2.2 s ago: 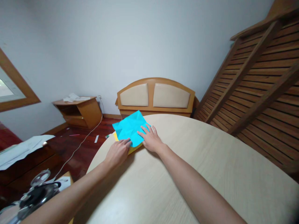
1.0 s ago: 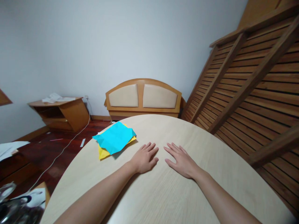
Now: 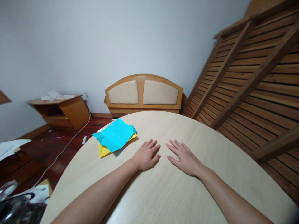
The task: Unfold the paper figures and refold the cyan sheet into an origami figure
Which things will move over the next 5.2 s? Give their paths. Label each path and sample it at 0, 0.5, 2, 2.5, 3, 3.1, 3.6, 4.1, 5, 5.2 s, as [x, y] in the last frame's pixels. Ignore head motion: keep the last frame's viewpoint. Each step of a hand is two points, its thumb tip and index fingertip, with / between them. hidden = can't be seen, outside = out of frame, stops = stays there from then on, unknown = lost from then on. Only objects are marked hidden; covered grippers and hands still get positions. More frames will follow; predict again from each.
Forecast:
cyan paper sheet: [116, 136] [114, 135] [163, 148] [175, 166] [173, 165] [171, 161] [163, 154] [166, 153] [165, 151] [167, 150]
left hand: [160, 156]/[161, 146] [141, 136]/[139, 132] [159, 158]/[159, 145] [170, 172]/[167, 154] [169, 166]/[163, 147] [167, 164]/[162, 145] [156, 151]/[154, 139] [164, 162]/[160, 144] [160, 171]/[163, 154] [159, 176]/[163, 155]
right hand: [168, 157]/[165, 145] [168, 156]/[166, 144] [177, 138]/[172, 137] [162, 154]/[158, 147] [174, 149]/[175, 140] [172, 151]/[171, 142] [165, 161]/[164, 146] [170, 157]/[171, 143] [175, 175]/[168, 153] [178, 171]/[172, 155]

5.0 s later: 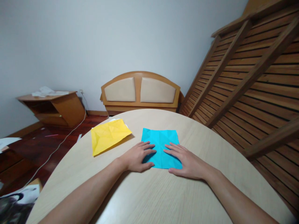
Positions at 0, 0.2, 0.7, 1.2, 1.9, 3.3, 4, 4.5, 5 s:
cyan paper sheet: [160, 149] [162, 148] [162, 144] [162, 141] [160, 142] [163, 147] [169, 155] [160, 156] [163, 151]
left hand: [154, 169]/[158, 152] [153, 174]/[158, 154] [146, 147]/[147, 152] [145, 140]/[145, 144] [144, 138]/[140, 129] [148, 141]/[144, 133] [162, 170]/[166, 159] [149, 152]/[154, 138] [163, 162]/[160, 161]
right hand: [169, 173]/[163, 151] [172, 168]/[167, 153] [176, 163]/[170, 151] [176, 144]/[176, 137] [176, 142]/[176, 134] [175, 143]/[179, 134] [187, 135]/[185, 130] [171, 150]/[167, 141] [168, 156]/[165, 143]

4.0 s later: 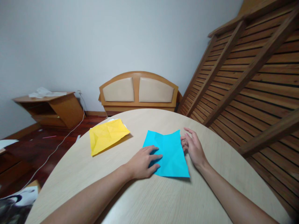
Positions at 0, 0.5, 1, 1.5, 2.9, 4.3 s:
cyan paper sheet: [166, 153] [158, 154] [161, 150] [161, 154] [161, 148] [164, 148]
left hand: [160, 168]/[164, 157] [147, 150]/[152, 137] [160, 160]/[158, 159] [159, 164]/[162, 151] [154, 155]/[158, 155] [154, 144]/[153, 143]
right hand: [184, 133]/[182, 129] [169, 149]/[165, 140] [166, 154]/[163, 142] [160, 158]/[159, 144] [164, 157]/[164, 141] [169, 143]/[164, 141]

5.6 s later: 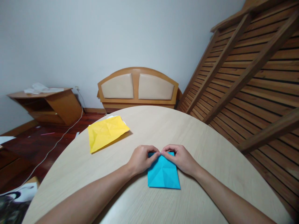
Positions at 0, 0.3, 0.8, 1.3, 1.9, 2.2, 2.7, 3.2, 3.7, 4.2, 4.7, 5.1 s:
cyan paper sheet: [163, 170] [163, 166] [163, 157] [164, 152] [162, 150] [163, 153] [160, 149] [161, 157] [161, 153] [156, 148] [157, 148] [160, 153]
left hand: [160, 153]/[161, 156] [158, 150]/[159, 153] [155, 144]/[154, 148] [153, 146]/[154, 140] [159, 158]/[164, 148] [160, 158]/[162, 148] [159, 156]/[157, 145] [156, 157]/[160, 147] [155, 153]/[153, 141] [158, 155]/[157, 148] [158, 158]/[161, 153] [157, 151]/[161, 153]
right hand: [161, 152]/[160, 155] [164, 148]/[162, 151] [167, 144]/[163, 138] [167, 143]/[165, 142] [155, 156]/[155, 143] [163, 151]/[162, 139] [164, 154]/[161, 141] [164, 155]/[156, 144] [166, 156]/[163, 142] [167, 150]/[166, 149] [166, 157]/[162, 154] [165, 155]/[162, 149]

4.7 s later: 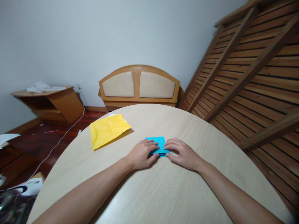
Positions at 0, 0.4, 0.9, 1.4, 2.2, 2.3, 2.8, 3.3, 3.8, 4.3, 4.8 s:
cyan paper sheet: [158, 146] [161, 150] [162, 153] [164, 145] [163, 140] [163, 140] [163, 140] [166, 138] [170, 137] [170, 136] [164, 135]
left hand: [159, 155]/[162, 151] [158, 148]/[162, 150] [149, 137]/[148, 128] [158, 157]/[163, 149] [160, 156]/[160, 152] [159, 152]/[158, 151] [153, 144]/[150, 145] [158, 151]/[161, 146] [158, 154]/[162, 141] [156, 150]/[156, 137] [152, 143]/[150, 135]
right hand: [167, 154]/[163, 151] [166, 152]/[163, 146] [166, 146]/[165, 149] [175, 137]/[176, 128] [167, 147]/[166, 148] [167, 148]/[167, 150] [167, 146]/[170, 150] [165, 150]/[161, 142] [161, 159]/[158, 144] [161, 159]/[158, 144] [155, 152]/[152, 140]

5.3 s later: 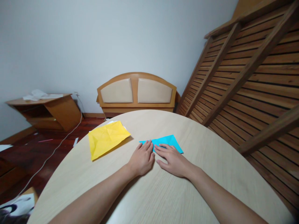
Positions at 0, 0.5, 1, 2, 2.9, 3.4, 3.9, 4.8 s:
cyan paper sheet: [163, 143] [160, 146] [160, 145] [162, 145] [162, 148] [162, 150] [161, 150] [160, 150]
left hand: [155, 153]/[155, 145] [153, 153]/[152, 144] [146, 146]/[145, 139] [152, 149]/[153, 147] [159, 160]/[155, 145] [158, 159]/[157, 146] [158, 162]/[164, 150] [158, 161]/[164, 152]
right hand: [158, 160]/[152, 150] [161, 162]/[155, 163] [159, 160]/[158, 165] [160, 160]/[151, 156] [173, 154]/[168, 153] [168, 147]/[168, 148] [167, 147]/[164, 145] [167, 147]/[162, 143]

